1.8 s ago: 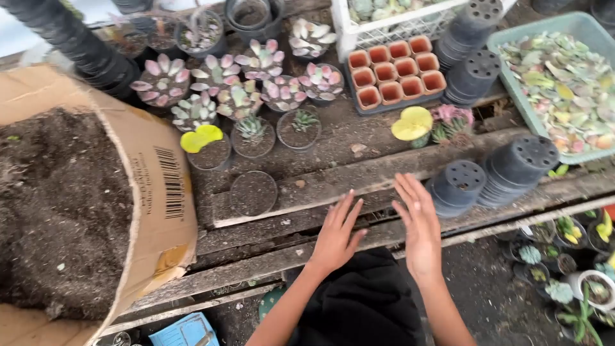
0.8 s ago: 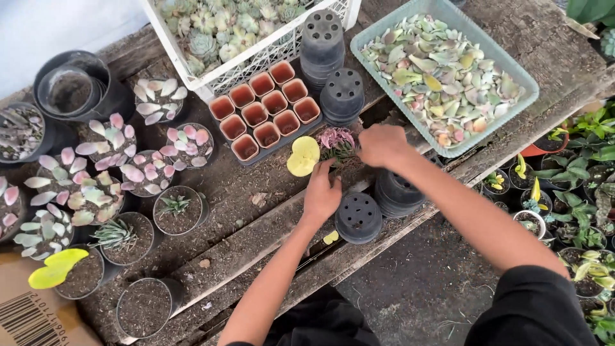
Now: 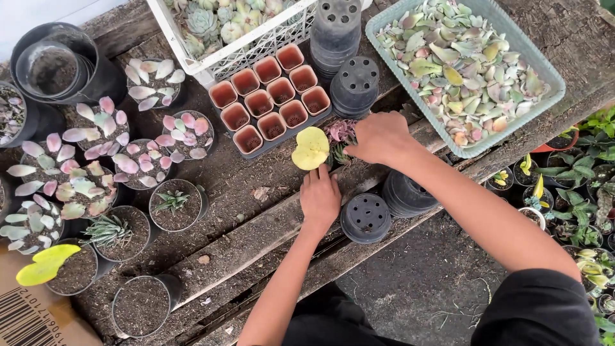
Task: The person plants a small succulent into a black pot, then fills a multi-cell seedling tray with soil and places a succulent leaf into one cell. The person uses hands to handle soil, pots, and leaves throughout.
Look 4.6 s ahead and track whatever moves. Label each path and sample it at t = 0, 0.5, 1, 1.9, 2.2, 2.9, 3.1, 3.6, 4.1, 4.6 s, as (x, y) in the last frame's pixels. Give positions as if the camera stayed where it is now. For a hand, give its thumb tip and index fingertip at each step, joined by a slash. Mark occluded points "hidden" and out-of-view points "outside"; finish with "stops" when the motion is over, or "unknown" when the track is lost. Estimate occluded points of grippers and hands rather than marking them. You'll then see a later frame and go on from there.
small green succulent with roots: (330, 160) (330, 157) (328, 155) (340, 147) (355, 144) (343, 174) (265, 214) (168, 270) (163, 248) (156, 256)
left hand: (334, 177)/(326, 173) (327, 169)/(320, 165) (326, 171)/(318, 157) (315, 186)/(315, 179) (315, 184)/(314, 174) (264, 221)/(286, 203) (225, 302)/(242, 261) outside (157, 334)/(127, 316) (156, 334)/(133, 314)
right hand: (341, 148)/(374, 155) (346, 152)/(354, 147) (346, 159)/(351, 151) (334, 164)/(330, 147) (346, 166)/(343, 149) (317, 201)/(318, 198) (231, 264)/(237, 250) (132, 342)/(135, 314) (127, 311)/(131, 289) (120, 320)/(127, 298)

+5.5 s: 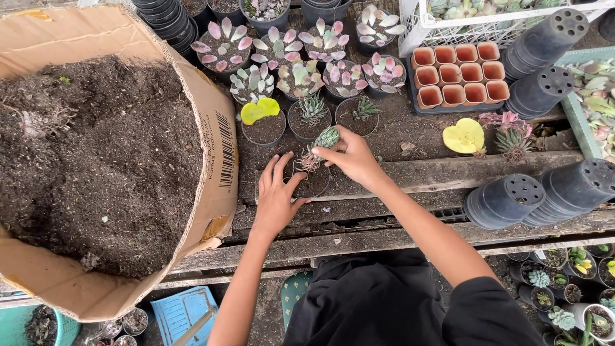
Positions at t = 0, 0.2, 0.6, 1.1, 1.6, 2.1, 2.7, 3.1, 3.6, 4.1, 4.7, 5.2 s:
small green succulent with roots: (326, 139) (330, 136) (329, 138) (327, 139) (317, 150) (308, 162) stops
left hand: (308, 200)/(305, 177) (308, 201)/(305, 178) (308, 200)/(305, 179) (308, 200)/(304, 176) (305, 199)/(301, 180) (305, 197)/(300, 179) (304, 200)/(294, 173) (334, 201)/(293, 177) (337, 201)/(296, 178) (314, 196)/(289, 171) (312, 169)/(307, 150) (312, 171)/(308, 152)
right hand: (317, 154)/(327, 135) (321, 151)/(328, 136) (323, 153)/(328, 139) (319, 153)/(325, 139) (309, 165)/(322, 144) (308, 172)/(308, 157) (308, 177)/(308, 156) (310, 177)/(310, 160) (306, 180)/(308, 161) (306, 181)/(309, 161) (322, 213)/(308, 192) (319, 210)/(306, 193)

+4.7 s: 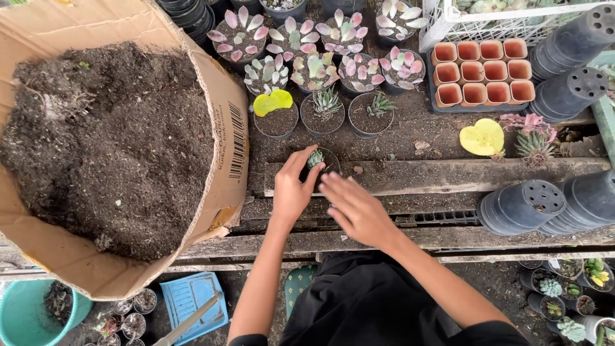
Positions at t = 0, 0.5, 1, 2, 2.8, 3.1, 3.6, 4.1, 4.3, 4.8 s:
left hand: (321, 165)/(317, 146) (321, 167)/(318, 147) (321, 168)/(318, 148) (324, 172)/(315, 143) (145, 173)/(142, 167) (143, 180)/(149, 172) (134, 184)/(125, 173) (250, 162)/(244, 146) (332, 166)/(317, 139) (322, 164)/(320, 145)
right hand: (328, 209)/(316, 188) (326, 206)/(313, 188) (329, 207)/(314, 191) (345, 175)/(331, 153) (176, 185)/(178, 163) (182, 194)/(177, 179) (171, 188)/(164, 185) (219, 130)/(213, 127) (282, 133)/(273, 130) (304, 144)/(301, 152)

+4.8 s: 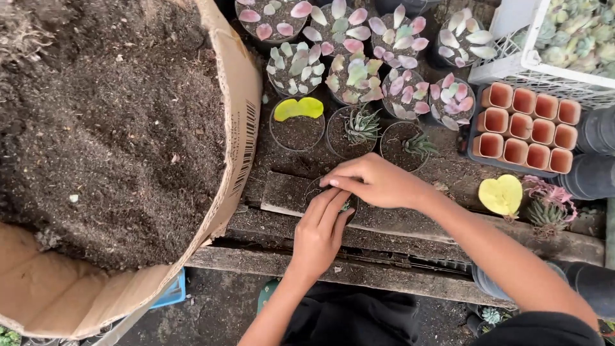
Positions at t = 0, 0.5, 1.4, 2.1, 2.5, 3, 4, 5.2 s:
small green succulent with roots: (345, 205) (345, 205) (335, 208) (335, 211) (333, 211) (341, 205) (338, 209) (344, 212)
left hand: (347, 209)/(351, 188) (338, 215)/(325, 180) (323, 219)/(332, 175) (321, 217)/(333, 182) (326, 227)/(327, 191) (349, 229)/(335, 183) (339, 218)/(337, 193) (329, 238)/(309, 210)
right hand: (331, 180)/(322, 182) (348, 228)/(337, 191) (340, 221)/(330, 201) (340, 221)/(329, 204) (338, 222)/(329, 203) (374, 225)/(349, 191) (338, 220)/(341, 199) (347, 227)/(360, 194)

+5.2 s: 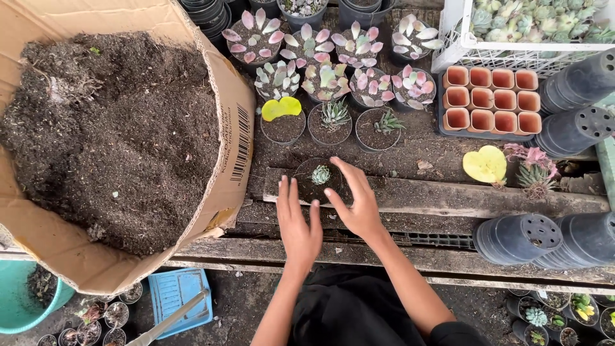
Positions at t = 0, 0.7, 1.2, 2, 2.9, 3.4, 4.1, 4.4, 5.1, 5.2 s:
small green succulent with roots: (321, 175) (327, 178) (402, 174) (437, 118) stops
small black pot of soil: (318, 181) (324, 184) (395, 181) (423, 130) (415, 126) stops
left hand: (314, 202)/(294, 179) (306, 184)/(300, 173) (383, 175)/(375, 165) (423, 146)/(409, 139) (430, 152)/(408, 140) (432, 158)/(417, 143) (465, 262)/(467, 261) (518, 309)/(529, 299) (545, 280)/(567, 288) (549, 279)/(563, 284)
right hand: (326, 189)/(331, 158) (343, 192)/(344, 207) (419, 195)/(414, 211) (446, 143)/(436, 155) (444, 143)/(434, 156) (457, 157)/(442, 157) (450, 309)/(459, 286) (471, 320)/(471, 317) (436, 287)/(432, 288) (435, 281)/(431, 282)

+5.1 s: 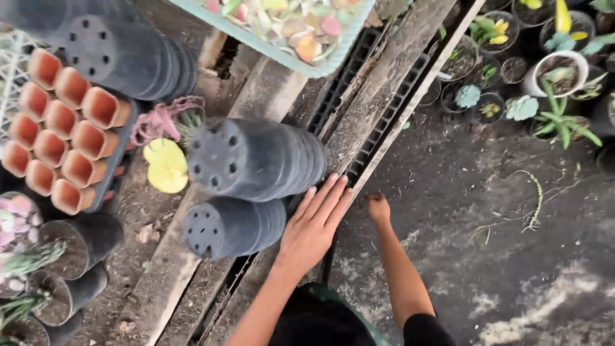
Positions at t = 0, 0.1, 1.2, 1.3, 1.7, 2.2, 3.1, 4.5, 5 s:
black multi-cell seedling tray: (370, 106) (370, 106) (354, 66) (351, 63) (375, 129) (381, 174) (423, 340) hidden hidden
left hand: (327, 208)/(351, 189) (328, 205)/(347, 187) (349, 178)/(357, 159) (348, 181)/(355, 162) (333, 203)/(349, 180) (329, 203)/(350, 181) (351, 284)/(362, 277) outside/(343, 317) outside
right hand: (368, 196)/(372, 193) (362, 193)/(365, 192) (363, 171)/(368, 169) (368, 169)/(374, 167) (389, 191)/(396, 181) (409, 222)/(417, 213) (529, 270)/(524, 245) unknown

